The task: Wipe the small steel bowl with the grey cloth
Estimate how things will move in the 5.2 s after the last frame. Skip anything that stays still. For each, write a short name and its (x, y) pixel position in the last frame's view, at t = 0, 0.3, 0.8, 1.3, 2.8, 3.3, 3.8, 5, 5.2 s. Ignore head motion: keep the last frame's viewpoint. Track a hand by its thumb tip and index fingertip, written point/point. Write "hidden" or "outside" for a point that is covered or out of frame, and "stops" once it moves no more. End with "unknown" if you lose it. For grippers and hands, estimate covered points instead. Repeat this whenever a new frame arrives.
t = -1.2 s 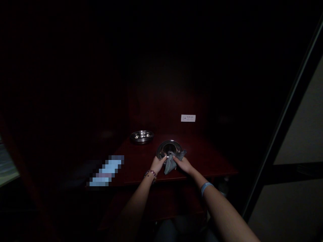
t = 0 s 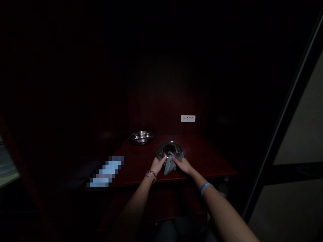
small steel bowl: (169, 151) (169, 151) (169, 152) (170, 150) (176, 146) (173, 147) (174, 147) (175, 149) (174, 150)
left hand: (168, 156)/(167, 153) (167, 156)/(167, 154) (168, 156)/(167, 153) (168, 155)/(167, 152) (170, 156)/(171, 154) (170, 157)/(170, 156) (170, 157)/(170, 157) (174, 160)/(173, 159) (173, 160)/(173, 161)
right hand: (172, 157)/(172, 163) (172, 157)/(172, 162) (172, 157)/(172, 163) (173, 156)/(172, 160) (177, 152)/(175, 155) (174, 153)/(173, 155) (174, 154)/(176, 153) (178, 155)/(179, 156) (178, 155)/(178, 156)

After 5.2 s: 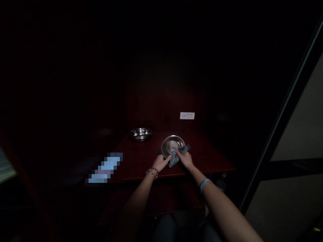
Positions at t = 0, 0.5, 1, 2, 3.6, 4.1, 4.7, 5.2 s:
left hand: (172, 157)/(172, 158) (170, 156)/(171, 158) (170, 156)/(170, 158) (168, 154)/(161, 145) (170, 153)/(169, 150) (171, 156)/(170, 154) (168, 154)/(169, 155) (164, 149)/(164, 146)

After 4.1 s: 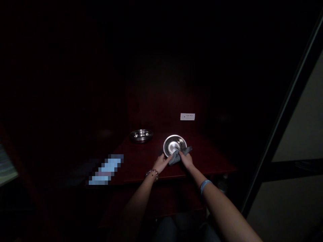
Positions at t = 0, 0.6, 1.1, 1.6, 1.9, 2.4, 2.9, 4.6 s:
left hand: (172, 157)/(171, 156) (169, 155)/(169, 156) (164, 150)/(165, 147) (170, 155)/(170, 155) stops

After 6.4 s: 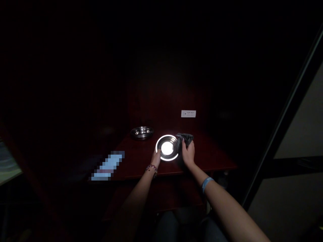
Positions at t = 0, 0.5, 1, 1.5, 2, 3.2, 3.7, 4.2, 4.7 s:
grey cloth: (184, 141) (179, 145) (173, 149) (169, 150) (170, 150) (168, 149) (168, 150) (169, 151) (172, 157)

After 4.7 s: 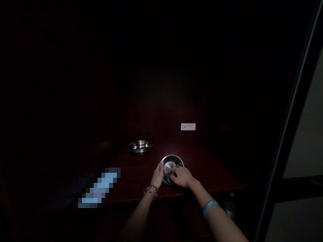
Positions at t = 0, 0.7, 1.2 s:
grey cloth: (172, 175) (173, 165) (172, 166)
right hand: (171, 176)/(170, 176) (175, 175)/(170, 165) (173, 176)/(167, 165)

